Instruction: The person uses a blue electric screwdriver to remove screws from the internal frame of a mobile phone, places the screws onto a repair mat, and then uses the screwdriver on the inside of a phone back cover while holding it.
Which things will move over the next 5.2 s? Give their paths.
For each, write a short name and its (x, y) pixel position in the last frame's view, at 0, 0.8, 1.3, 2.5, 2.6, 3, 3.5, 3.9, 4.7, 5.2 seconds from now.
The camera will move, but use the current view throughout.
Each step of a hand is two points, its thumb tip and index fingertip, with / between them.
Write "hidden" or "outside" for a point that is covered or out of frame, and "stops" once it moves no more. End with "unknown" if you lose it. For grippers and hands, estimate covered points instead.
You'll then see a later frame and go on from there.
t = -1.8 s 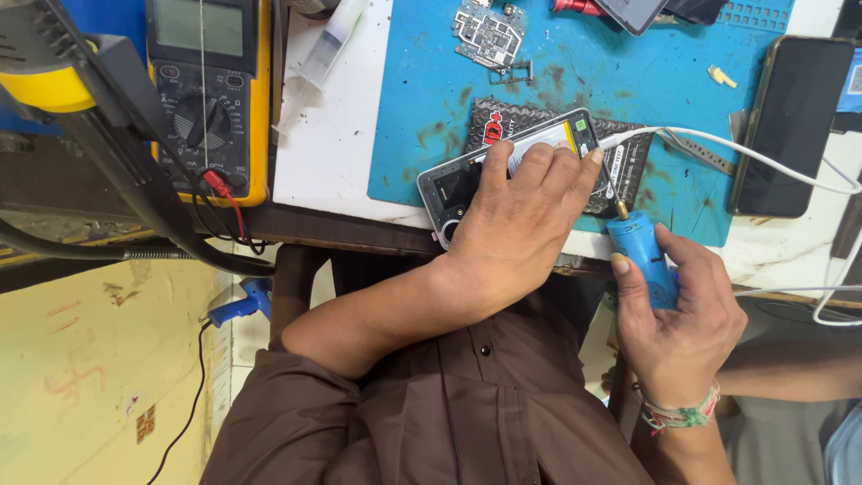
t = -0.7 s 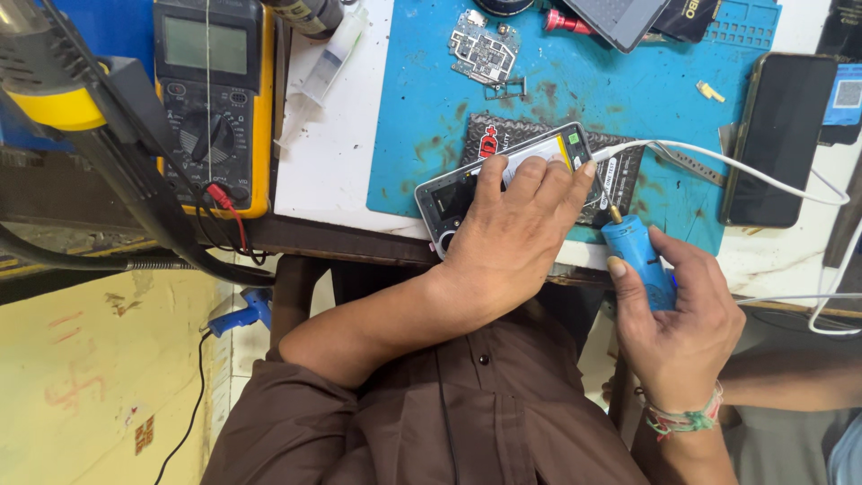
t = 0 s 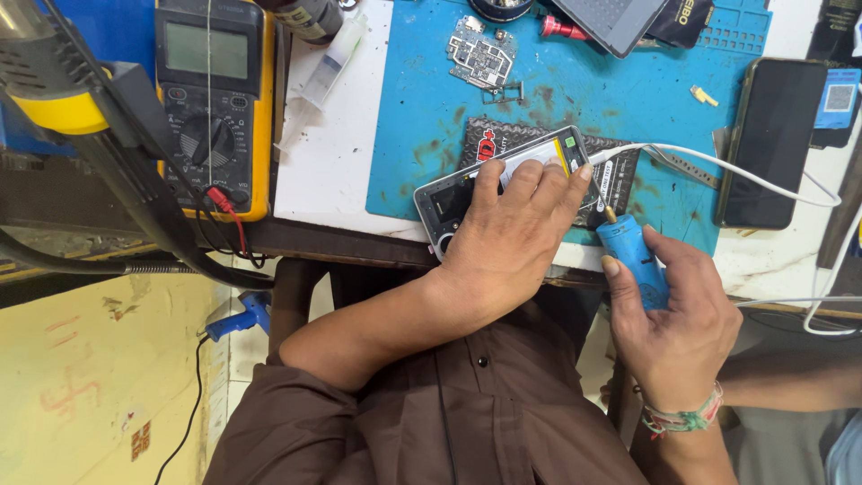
blue electric screwdriver: (632, 259) (626, 262) (645, 273) (526, 283) (524, 281) (520, 282) (523, 286) (530, 287) (514, 303) (501, 370)
dark blue utility knife: hidden hidden hidden hidden hidden hidden (790, 214) (599, 252) (567, 257) (855, 36)
left hand: (545, 226)/(581, 162) (542, 230)/(582, 162) (563, 248)/(591, 172) (550, 307)/(541, 234) (547, 303)/(540, 236) (548, 299)/(535, 241) (549, 300)/(548, 242) (559, 304)/(554, 251) (540, 316)/(534, 274) (520, 406)/(544, 352)
right hand: (610, 256)/(649, 239) (604, 259)/(641, 239) (631, 277)/(673, 245) (849, 214)/outside outside (860, 221)/(838, 214) (813, 268)/(768, 267) (644, 270)/(643, 234) (648, 271)/(637, 267) (595, 363)/(597, 345)

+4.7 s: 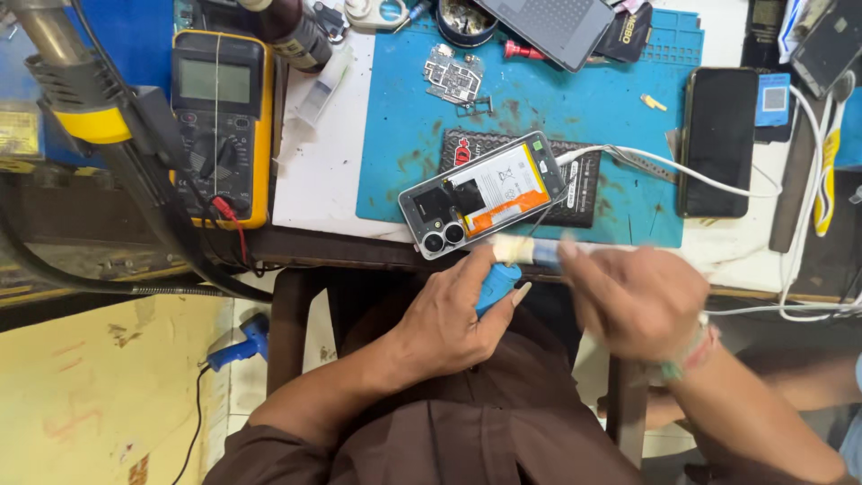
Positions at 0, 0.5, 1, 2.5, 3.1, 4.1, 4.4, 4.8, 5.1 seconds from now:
blue electric screwdriver: (496, 286) (486, 344) (464, 359) (502, 309) (617, 245) (623, 230) (617, 230) stops
opened phone with exposed battery: (482, 195) (482, 195) (482, 195) (482, 195) (489, 187) (518, 190) stops
dark blue utility knife: (552, 252) (786, 27) stops
left hand: (520, 295)/(512, 258) (505, 376)/(524, 325) (471, 386)/(495, 353) (516, 340)/(531, 279) (472, 240)/(422, 147) (504, 239)/(463, 180) stops
right hand: (616, 247)/(605, 245) (575, 336)/(576, 320) (593, 374)/(595, 351) (571, 329)/(571, 301) (595, 257)/(632, 222) (602, 233)/(640, 213) (598, 232)/(638, 205) (594, 235)/(632, 207) (594, 236)/(631, 207)

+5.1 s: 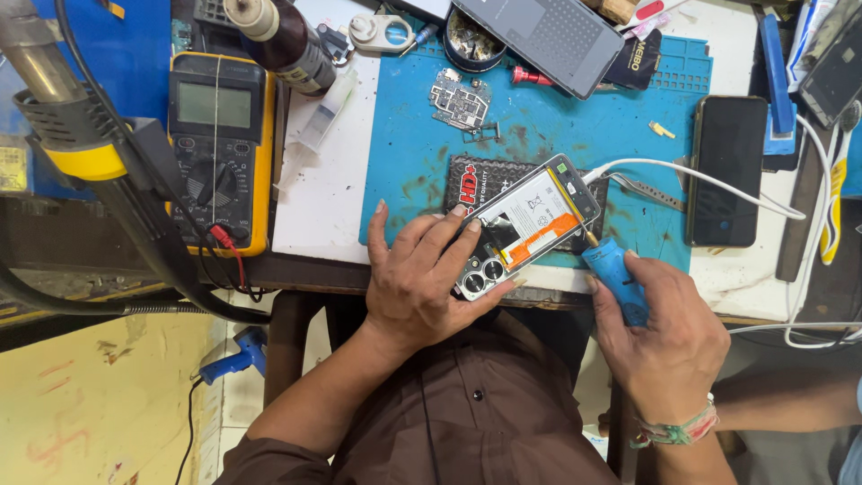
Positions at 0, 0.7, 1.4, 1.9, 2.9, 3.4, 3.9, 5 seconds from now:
blue electric screwdriver: (616, 278) (607, 285) (600, 288) (599, 289) (587, 290) (585, 294) (637, 249) (638, 244)
left hand: (509, 285)/(471, 225) (511, 285)/(472, 228) (510, 284)/(471, 227) (510, 283)/(471, 225) (514, 278)/(474, 217) (516, 280)/(474, 216) (482, 282)/(479, 207) (474, 267)/(467, 196)
right hand: (597, 281)/(634, 256) (587, 289)/(623, 264) (584, 294)/(617, 268) (585, 296)/(615, 265) (571, 300)/(599, 268) (569, 303)/(594, 272) (627, 264)/(639, 227) (623, 261)/(645, 223)

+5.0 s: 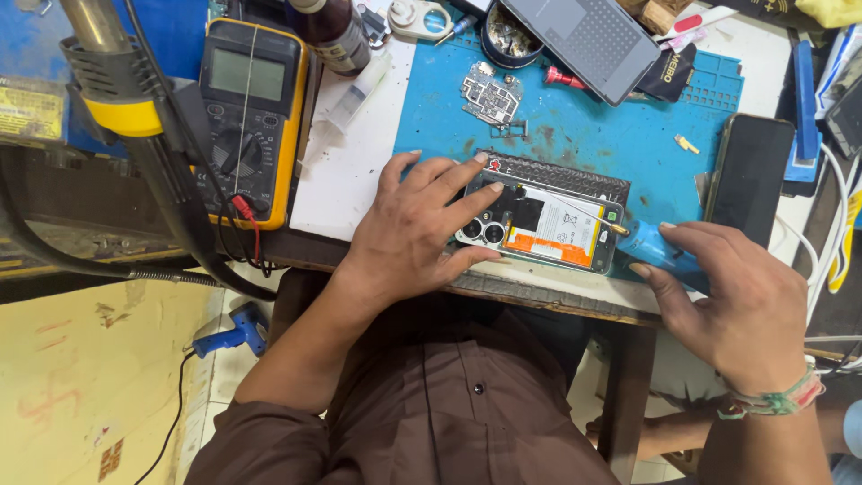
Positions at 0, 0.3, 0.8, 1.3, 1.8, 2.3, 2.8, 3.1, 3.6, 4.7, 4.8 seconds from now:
blue electric screwdriver: (659, 251) (658, 249) (657, 248) (644, 248) (633, 241) (629, 239) (618, 236) (614, 233) stops
left hand: (494, 259)/(494, 188) (493, 260)/(496, 187) (495, 261)/(495, 187) (495, 259)/(495, 186) (493, 259)/(495, 186) (492, 260)/(494, 186) (493, 259)/(496, 184) (494, 259)/(496, 184) (491, 258)/(497, 185) (480, 252)/(502, 183) (476, 251)/(500, 184)
right hand: (642, 267)/(668, 231) (648, 269)/(669, 233) (647, 265)/(664, 230) (636, 263)/(650, 227) (627, 260)/(641, 222) (623, 258)/(640, 220) (617, 256)/(627, 215) (610, 254)/(619, 213) (610, 256)/(618, 211) (603, 263)/(617, 218) (602, 262)/(618, 218)

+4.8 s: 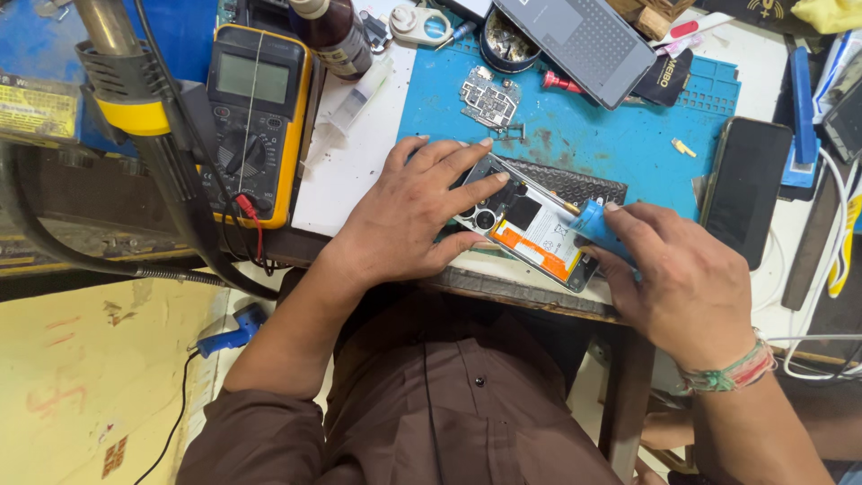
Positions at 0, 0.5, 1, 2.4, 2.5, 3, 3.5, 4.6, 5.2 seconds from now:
blue electric screwdriver: (605, 230) (581, 333) (564, 357) (682, 310) (679, 307) (676, 298) (672, 293) (657, 284) (657, 282)
left hand: (475, 244)/(498, 179) (486, 304)/(483, 273) (453, 326)/(458, 320) (598, 309)/(597, 240) (601, 299)/(598, 230) (601, 292)/(599, 227) (601, 292)/(596, 227) (596, 290)/(583, 221) (596, 292)/(582, 221)
right hand: (597, 255)/(612, 212) (568, 350)/(592, 309) (553, 381)/(568, 339) (666, 318)/(694, 286) (665, 316)/(691, 286) (662, 310)/(687, 276) (657, 306)/(682, 273) (646, 297)/(667, 264) (642, 295)/(669, 262)

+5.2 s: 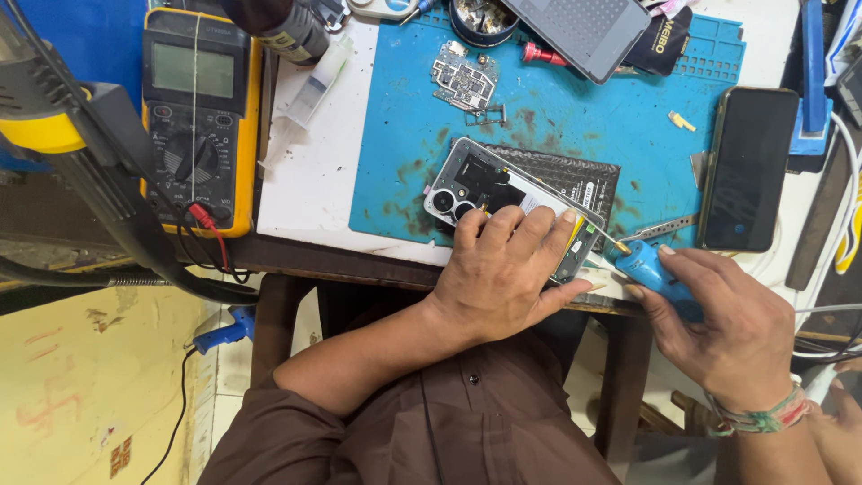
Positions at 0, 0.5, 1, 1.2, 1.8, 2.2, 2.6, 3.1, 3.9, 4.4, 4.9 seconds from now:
blue electric screwdriver: (653, 273) (649, 272) (643, 269) (642, 268) (640, 267) (640, 267) (640, 268) (639, 268) (635, 266) (628, 265) (626, 264)
left hand: (586, 288)/(569, 211) (585, 288)/(570, 212) (585, 287)/(571, 211) (586, 286)/(570, 211) (585, 288)/(570, 211) (585, 288)/(571, 212) (586, 288)/(571, 212) (586, 290)/(571, 213) (571, 295)/(533, 205) stops
right hand: (637, 287)/(667, 251) (636, 287)/(661, 249) (633, 284)/(657, 248) (631, 282)/(654, 248) (630, 282)/(654, 245) (629, 281)/(653, 244) (629, 281)/(653, 244) (627, 281)/(655, 245) (624, 280)/(648, 246) (614, 278)/(639, 243) (608, 276)/(636, 242)

